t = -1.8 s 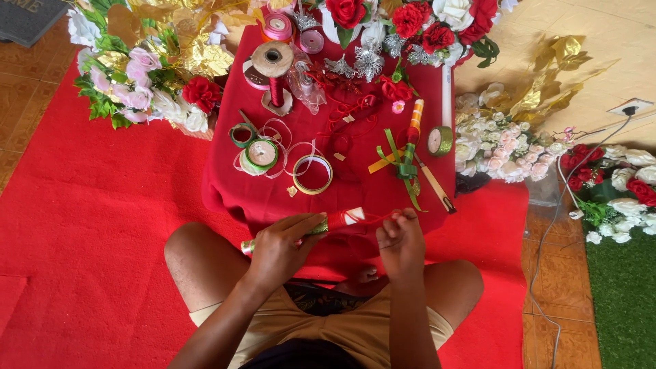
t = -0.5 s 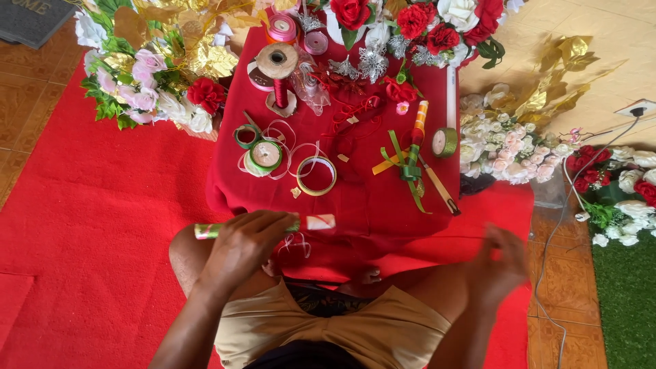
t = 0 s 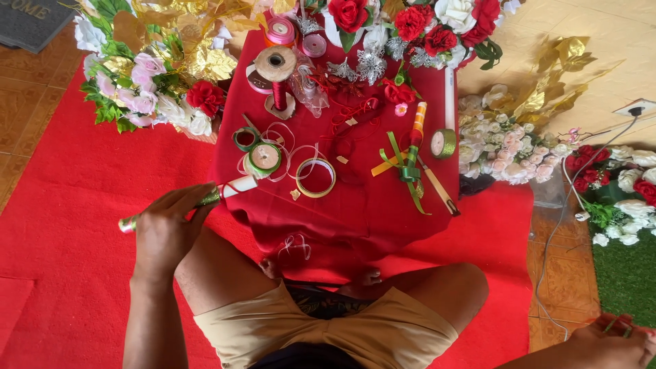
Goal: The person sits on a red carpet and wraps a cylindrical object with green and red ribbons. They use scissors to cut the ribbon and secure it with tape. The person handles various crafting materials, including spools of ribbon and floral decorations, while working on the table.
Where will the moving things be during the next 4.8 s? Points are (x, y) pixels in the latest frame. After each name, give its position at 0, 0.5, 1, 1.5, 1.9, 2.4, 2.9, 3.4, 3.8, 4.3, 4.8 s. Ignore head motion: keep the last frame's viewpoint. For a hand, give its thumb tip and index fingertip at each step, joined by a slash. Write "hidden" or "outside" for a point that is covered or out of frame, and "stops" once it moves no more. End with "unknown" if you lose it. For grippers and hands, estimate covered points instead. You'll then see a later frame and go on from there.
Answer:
white candle wrapped in green ribbon: (189, 203) (308, 243) (285, 227) (263, 220) (284, 220) (323, 217) (302, 246) (303, 254) (300, 237) (311, 253) (309, 247)
thin red string: (402, 249) (392, 258) (388, 236) (517, 140) (351, 165) stops
left hand: (213, 203)/(211, 185) (327, 251)/(335, 237) (305, 230)/(310, 218) (286, 218)/(290, 210) (304, 218)/(317, 209) (339, 269)/(329, 260) (320, 251)/(318, 235) (325, 257)/(319, 241) (317, 242)/(315, 228) (322, 267)/(324, 251) (322, 262)/(324, 243)
right hand: (641, 337)/(648, 332) (394, 265)/(392, 232) (399, 239)/(392, 235) (504, 138)/(503, 137) (361, 187)/(354, 165) (367, 234)/(367, 220) (352, 252)/(344, 236) (345, 250)/(342, 242) (343, 253)/(342, 251) (365, 245)/(348, 241) (356, 271)/(350, 261)

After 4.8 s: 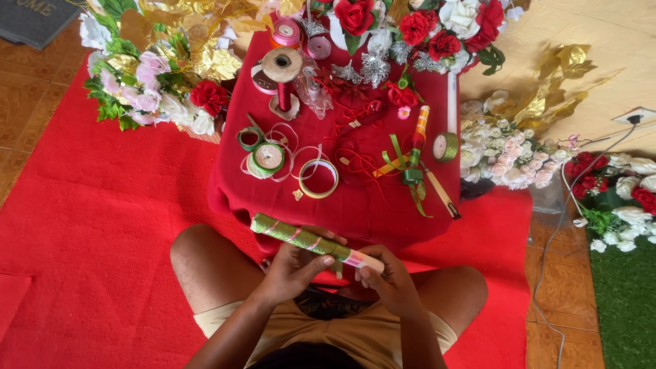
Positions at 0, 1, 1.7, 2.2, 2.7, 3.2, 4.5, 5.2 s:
white candle wrapped in green ribbon: (318, 244) (314, 245) (330, 224) (330, 224) (331, 233) (325, 238) (328, 244) (328, 248)
left hand: (331, 258)/(334, 239) (333, 261)/(334, 242) (334, 255)/(338, 228) (317, 240)/(312, 208) (315, 231)/(311, 206) (299, 224)/(308, 206) (287, 223)/(288, 203) (292, 222)/(292, 202)
right hand: (363, 269)/(356, 259) (358, 269)/(352, 257) (361, 262)/(349, 255) (359, 261)/(351, 254) (362, 266)/(356, 259) (359, 269)/(352, 259) (364, 271)/(361, 272) (361, 276)/(368, 267)

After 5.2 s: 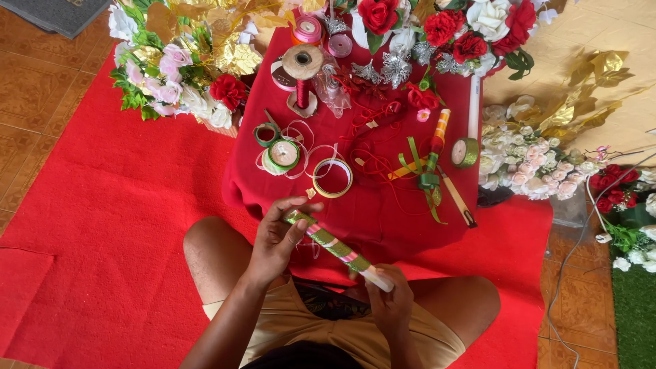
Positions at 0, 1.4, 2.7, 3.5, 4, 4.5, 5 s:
white candle wrapped in green ribbon: (339, 250) (336, 248) (339, 259) (347, 269) (351, 259) stops
left hand: (305, 222)/(305, 201) (306, 219)/(302, 202) (313, 229)/(309, 209) (336, 266)/(334, 233) (339, 255)/(332, 223) (341, 250)/(334, 223) (340, 242)/(331, 225)
right hand: (371, 280)/(378, 271) (365, 285)/(373, 280) (374, 295)/(378, 301) (350, 280)/(353, 261) (352, 271)/(358, 255) (353, 266)/(361, 252) (351, 267)/(359, 259)

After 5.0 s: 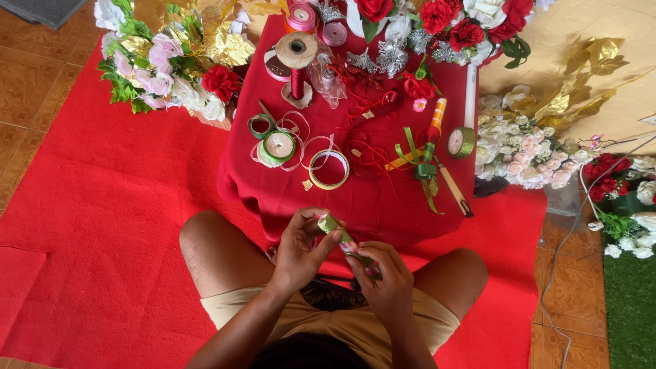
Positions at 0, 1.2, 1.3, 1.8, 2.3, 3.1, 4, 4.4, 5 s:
white candle wrapped in green ribbon: (350, 247) (353, 251) (353, 251) (350, 262) (352, 275) (349, 274) (361, 244) (364, 254) (364, 263)
left hand: (338, 234)/(329, 217) (348, 238)/(343, 218) (348, 240)/(344, 219) (346, 236)/(344, 213) (348, 236)/(350, 214) (346, 237)/(357, 211) (372, 271)/(365, 250) (371, 285)/(370, 264) (361, 290)/(375, 276)
right hand: (350, 259)/(358, 251) (353, 249)/(362, 252) (354, 249)/(363, 252) (352, 258)/(362, 253) (355, 257)/(366, 247) (351, 258)/(367, 256) (369, 230)/(381, 233) (374, 242)/(390, 236) (376, 250)/(373, 210)

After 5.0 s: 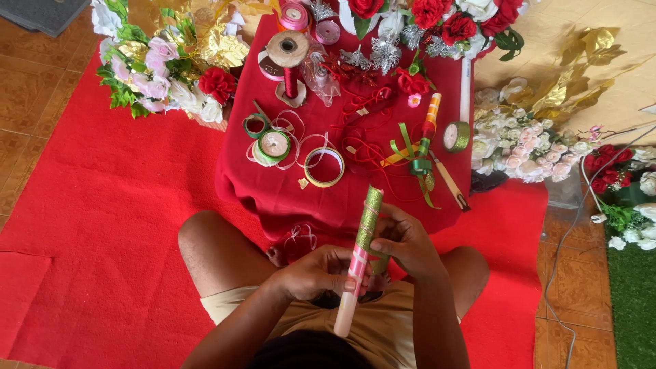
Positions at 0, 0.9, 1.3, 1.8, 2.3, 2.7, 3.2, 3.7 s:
white candle wrapped in green ribbon: (360, 258) (359, 249) (366, 223) (365, 223) (369, 233) (367, 234) (364, 226) (366, 236)
left hand: (356, 285)/(371, 271) (343, 270)/(369, 257) (357, 265)/(356, 228) (358, 265)/(360, 235) (355, 277)/(368, 251) (356, 270)/(370, 253) (360, 271)/(367, 253) (350, 284)/(379, 263)
right hand: (371, 245)/(368, 205) (371, 234)/(373, 204) (376, 220)/(388, 189) (372, 228)/(380, 201) (377, 235)/(370, 203) (373, 229)/(367, 211) (367, 226)/(365, 218) (373, 239)/(361, 212)

